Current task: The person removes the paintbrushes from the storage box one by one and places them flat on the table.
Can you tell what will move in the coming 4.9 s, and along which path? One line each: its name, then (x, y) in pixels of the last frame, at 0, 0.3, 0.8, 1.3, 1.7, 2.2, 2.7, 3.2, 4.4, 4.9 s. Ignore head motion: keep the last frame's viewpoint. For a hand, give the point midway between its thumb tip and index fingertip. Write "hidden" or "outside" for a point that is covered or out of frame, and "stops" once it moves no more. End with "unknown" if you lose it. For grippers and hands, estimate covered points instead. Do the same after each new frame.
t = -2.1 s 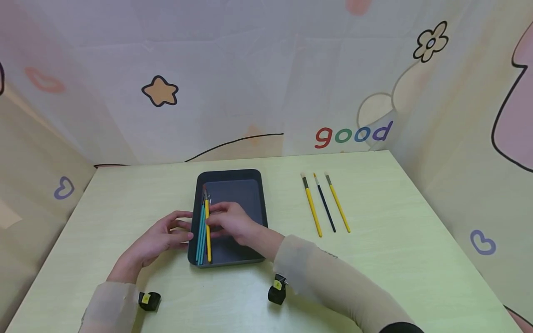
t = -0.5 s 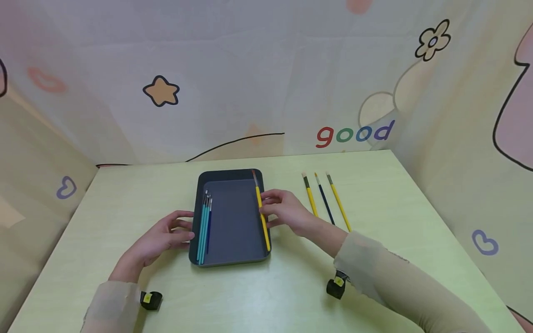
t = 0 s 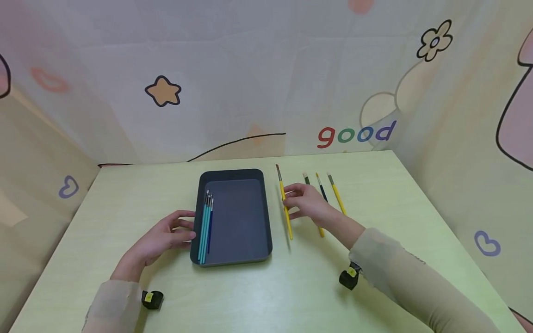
yellow paintbrush with red-brown bristles: (285, 203) (292, 203) (299, 203) stops
right hand: (284, 194) (291, 194) (298, 195) (299, 198) (300, 198) (301, 199) (294, 191) (269, 194) (222, 213) (214, 214)

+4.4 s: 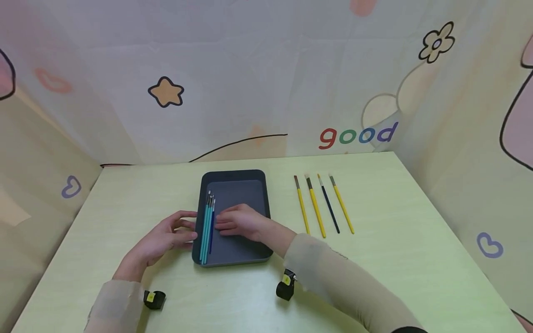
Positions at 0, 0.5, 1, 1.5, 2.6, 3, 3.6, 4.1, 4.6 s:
teal paintbrush: (208, 229) (205, 229) (203, 228) (203, 227) (210, 223) (217, 222) (235, 220) (253, 217) (278, 208)
right hand: (224, 213) (216, 215) (210, 217) (209, 220) (215, 215) (222, 213) (238, 211) (256, 208) (278, 200)

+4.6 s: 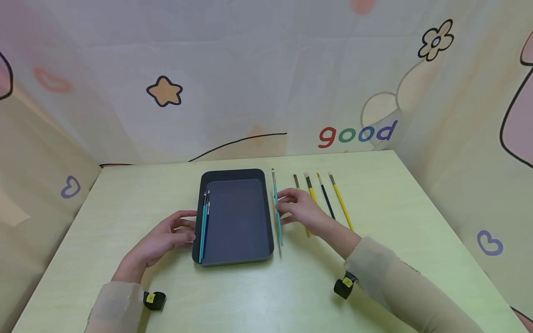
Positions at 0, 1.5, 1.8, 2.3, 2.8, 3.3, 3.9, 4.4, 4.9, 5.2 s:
teal paintbrush: (277, 207) (289, 205) stops
right hand: (278, 199) (289, 198) (290, 199) (292, 200) (292, 197) (277, 193) (244, 209) (224, 214) (218, 213) (217, 213)

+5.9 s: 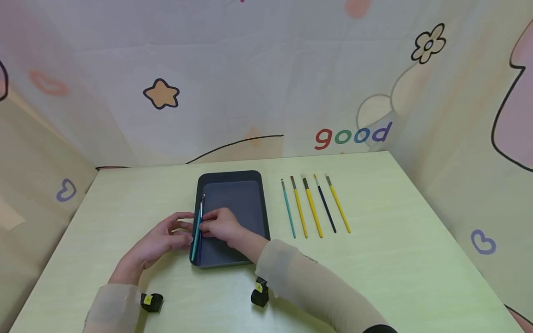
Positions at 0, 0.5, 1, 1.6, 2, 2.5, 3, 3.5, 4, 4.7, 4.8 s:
thin dark blue paintbrush: (201, 230) (200, 232) (204, 235) (211, 233) (219, 230) (231, 226) (250, 219) (270, 214) (277, 211) stops
right hand: (207, 219) (207, 219) (208, 217) (214, 216) (221, 212) (233, 210) (252, 204) (271, 195) (277, 195) stops

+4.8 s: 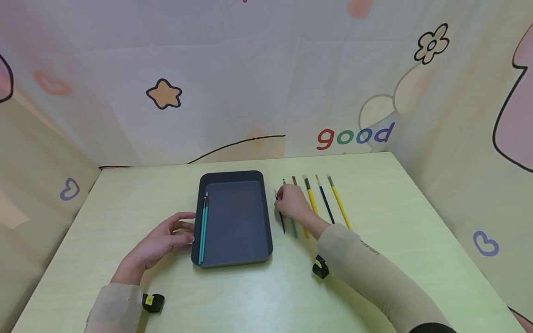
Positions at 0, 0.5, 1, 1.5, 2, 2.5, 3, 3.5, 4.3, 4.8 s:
right hand: (279, 197) (281, 200) (269, 183) (241, 201) (222, 211) (214, 209) (214, 214) (207, 219) (210, 218) (216, 217)

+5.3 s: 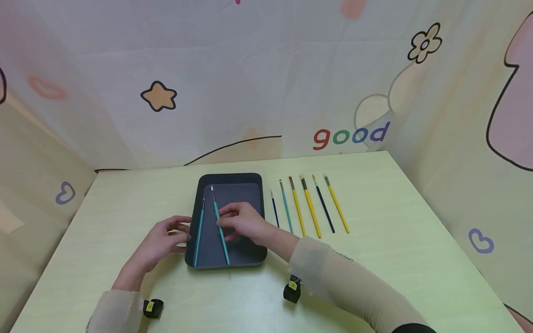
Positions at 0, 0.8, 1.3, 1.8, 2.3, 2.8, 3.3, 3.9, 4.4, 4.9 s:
teal paintbrush with pale tip: (220, 225) (232, 219) (238, 215) (252, 212) (262, 211) (264, 214) stops
dark gray storage tray: (227, 221) (227, 221) (220, 220) (215, 220) (210, 220) stops
left hand: (199, 223) (198, 222) (193, 221) (188, 222) stops
right hand: (224, 215) (235, 208) (240, 205) (253, 202) (263, 202) (265, 205) (267, 210) (248, 201) (216, 214) (196, 218)

